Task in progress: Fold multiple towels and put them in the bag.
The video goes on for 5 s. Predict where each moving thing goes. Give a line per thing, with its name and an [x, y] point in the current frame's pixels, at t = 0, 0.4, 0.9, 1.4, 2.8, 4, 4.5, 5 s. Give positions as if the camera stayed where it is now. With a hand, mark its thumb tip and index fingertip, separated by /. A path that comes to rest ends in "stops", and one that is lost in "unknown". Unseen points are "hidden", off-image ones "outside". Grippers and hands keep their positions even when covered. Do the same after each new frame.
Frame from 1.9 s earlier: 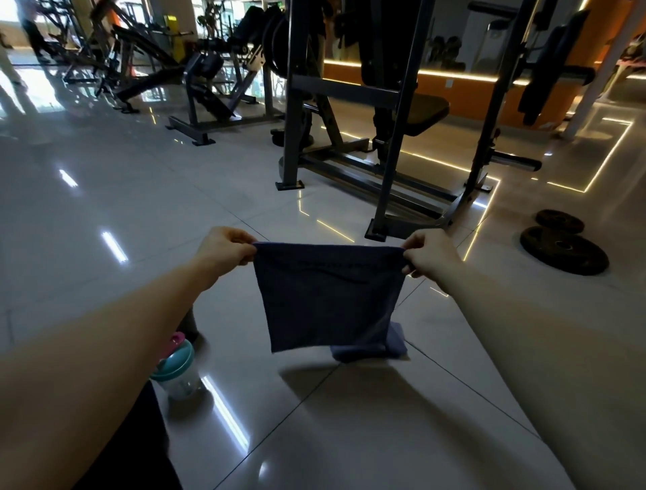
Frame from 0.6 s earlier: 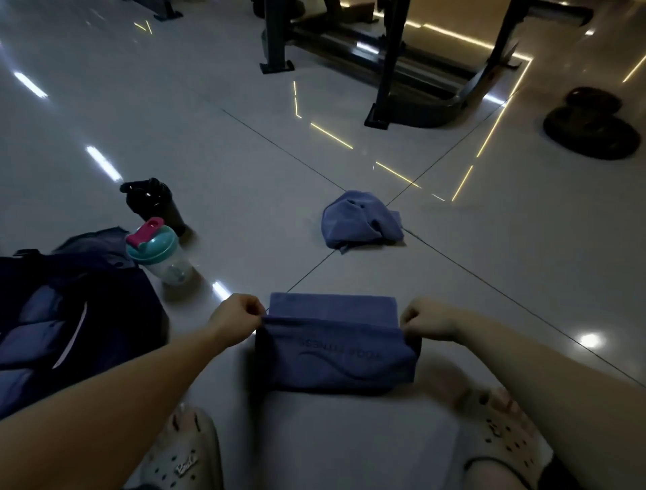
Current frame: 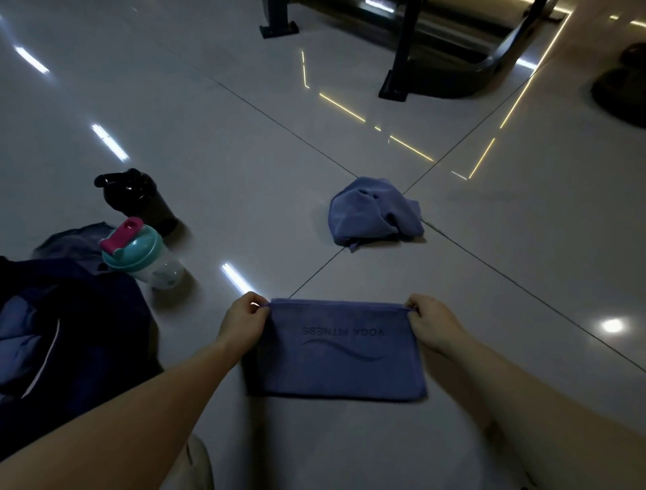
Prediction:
blue-purple towel: [338, 349] [342, 348] [342, 348] [341, 347] [321, 348] [340, 383] [348, 376] [350, 366]
left hand: [263, 309]/[266, 309] [269, 302]/[268, 304] [274, 300]/[267, 296] [309, 343]/[303, 307] [279, 365]/[268, 364] [298, 418]/[293, 406] [302, 363]/[303, 360] [311, 339]/[303, 345]
right hand: [412, 317]/[408, 318] [416, 310]/[411, 312] [417, 310]/[420, 305] [371, 350]/[385, 317] [287, 305]/[295, 303] [392, 407]/[390, 396] [388, 362]/[387, 356] [381, 339]/[389, 343]

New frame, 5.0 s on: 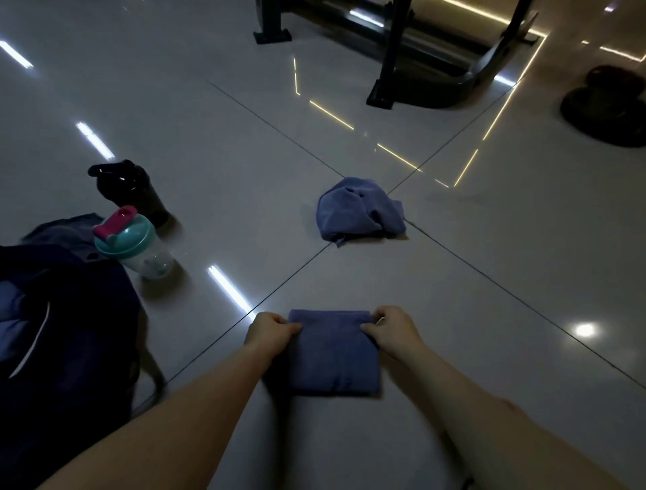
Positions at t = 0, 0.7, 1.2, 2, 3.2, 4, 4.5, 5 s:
blue-purple towel: [334, 353] [331, 348] [330, 349] [333, 345] [332, 333] [334, 338] [331, 345] [315, 255]
left hand: [298, 327]/[290, 333] [293, 315]/[281, 322] [319, 333]/[310, 305] [306, 391]/[298, 369] [295, 317]/[292, 322] [330, 359]/[328, 315] [303, 352]/[320, 325] [295, 280]/[304, 275]
right hand: [364, 327]/[372, 331] [366, 313]/[378, 318] [346, 345]/[347, 319] [365, 400]/[364, 373] [363, 312]/[372, 313] [341, 351]/[348, 318] [361, 381]/[350, 348] [347, 272]/[348, 263]

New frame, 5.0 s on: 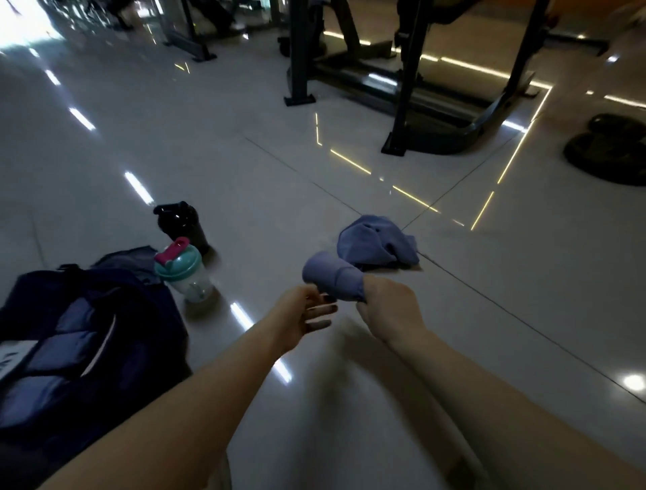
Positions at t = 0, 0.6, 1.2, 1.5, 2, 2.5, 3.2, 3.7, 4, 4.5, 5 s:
blue-purple towel: [336, 277] [255, 116] [10, 198] [37, 293] [47, 356] [79, 366] [99, 374] [99, 383] [100, 386] [106, 382] [98, 387]
navy gym bag: [86, 349] [86, 349] [86, 349] [86, 349] [86, 349] [57, 386] [78, 381] [87, 380] [89, 381] [100, 376] [109, 377]
left hand: [319, 298]/[327, 294] [261, 51]/[270, 79] outside/[1, 132] [43, 260]/[45, 254] [34, 368]/[43, 353] [53, 374]/[59, 361] [82, 394]/[66, 367] [81, 397]/[92, 359] [87, 396]/[98, 356] [83, 404]/[102, 357] [78, 413]/[94, 368]
right hand: [364, 292]/[365, 285] [258, 118]/[271, 130] outside [17, 313]/[29, 309] [27, 378]/[41, 376] [105, 368]/[112, 368] [116, 381]/[121, 378] [122, 383]/[122, 382] [95, 395]/[111, 397] [112, 384]/[128, 378] [110, 434]/[106, 426]

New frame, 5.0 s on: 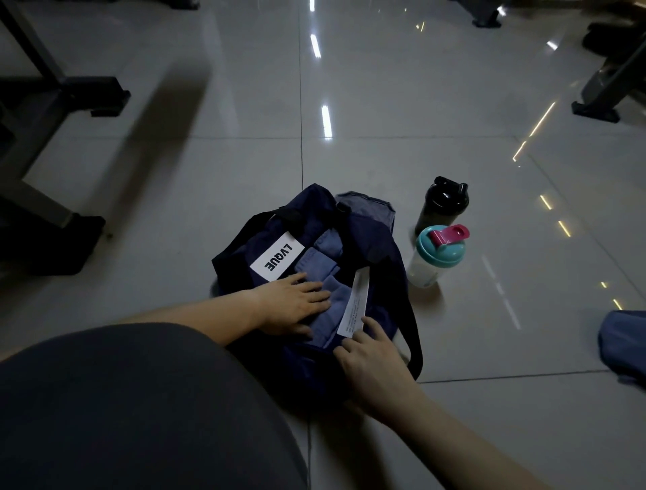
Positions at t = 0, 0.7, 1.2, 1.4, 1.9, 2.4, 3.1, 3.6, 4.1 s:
blue-purple towel: [327, 314] [335, 306] [332, 311] [333, 302] [333, 302] hidden hidden hidden hidden
blue-purple towel: [624, 345] [624, 345] [624, 345] [624, 345] [624, 345] [621, 348] outside outside outside
navy gym bag: [313, 298] [311, 290] [314, 292] [631, 379] stops
left hand: [316, 331]/[333, 297] [343, 321]/[346, 288] [351, 293]/[351, 305] [403, 244]/[393, 259] outside [642, 353]/[634, 338] outside unknown
right hand: [341, 374]/[341, 365] [382, 300]/[389, 310] [405, 315]/[412, 326] [471, 300]/[469, 312] outside outside outside unknown

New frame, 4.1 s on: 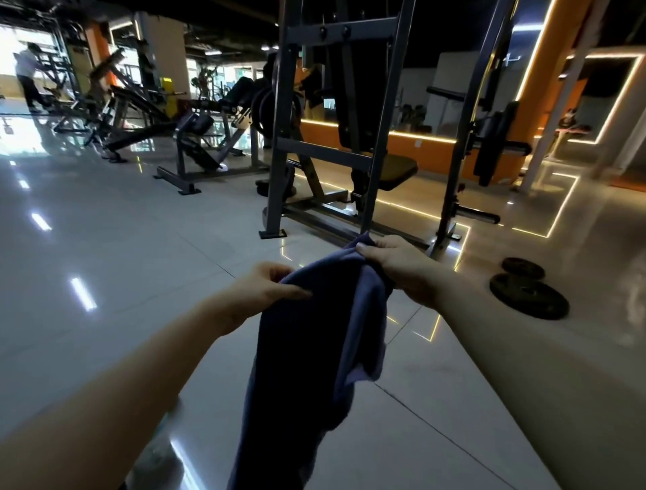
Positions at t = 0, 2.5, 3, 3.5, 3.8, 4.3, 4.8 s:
blue-purple towel: [308, 354] [313, 368] [313, 394] [328, 358] [319, 380] [271, 402] [332, 377]
left hand: [308, 293]/[311, 289] [270, 300]/[271, 308] [282, 320]/[288, 322] [266, 300]/[261, 307] [265, 288]/[265, 296] [293, 312]/[291, 305] [308, 298]/[314, 296]
right hand: [358, 245]/[350, 258] [371, 285]/[369, 283] [308, 327]/[305, 330] [342, 315]/[338, 319] [331, 339]/[326, 343] [316, 318]/[317, 312] [320, 296]/[316, 299]

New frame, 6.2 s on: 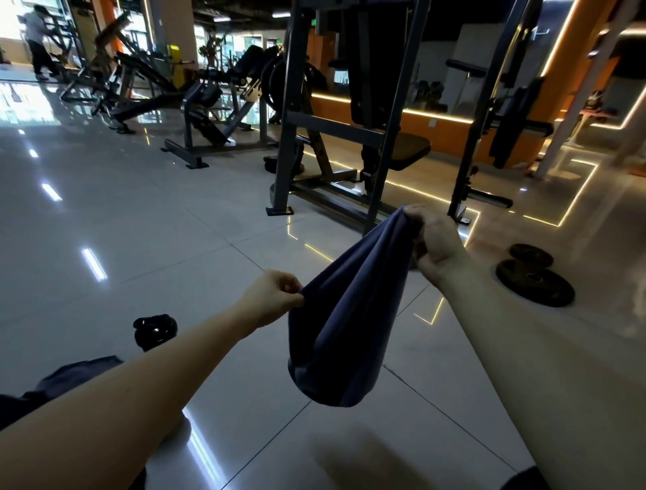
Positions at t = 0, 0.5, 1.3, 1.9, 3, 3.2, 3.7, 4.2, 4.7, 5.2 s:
blue-purple towel: [348, 315] [355, 318] [335, 321] [319, 344] [316, 351] [316, 338] [325, 306] [328, 333] [315, 317] [347, 311]
left hand: [301, 301]/[304, 301] [262, 297]/[262, 302] [237, 310]/[238, 313] [312, 270]/[316, 263] [303, 268]/[307, 264] [327, 278]/[317, 277] [292, 271]/[305, 272] [333, 280]/[334, 279] [316, 269]/[314, 265] [309, 282]/[308, 282]
right hand: [404, 209]/[401, 211] [427, 250]/[429, 250] [411, 244]/[407, 244] [313, 260]/[313, 261] [326, 261]/[324, 248] [341, 250]/[332, 249] [341, 239]/[335, 237] [338, 232]/[341, 237] [339, 228]/[344, 234] [375, 226]/[375, 225]

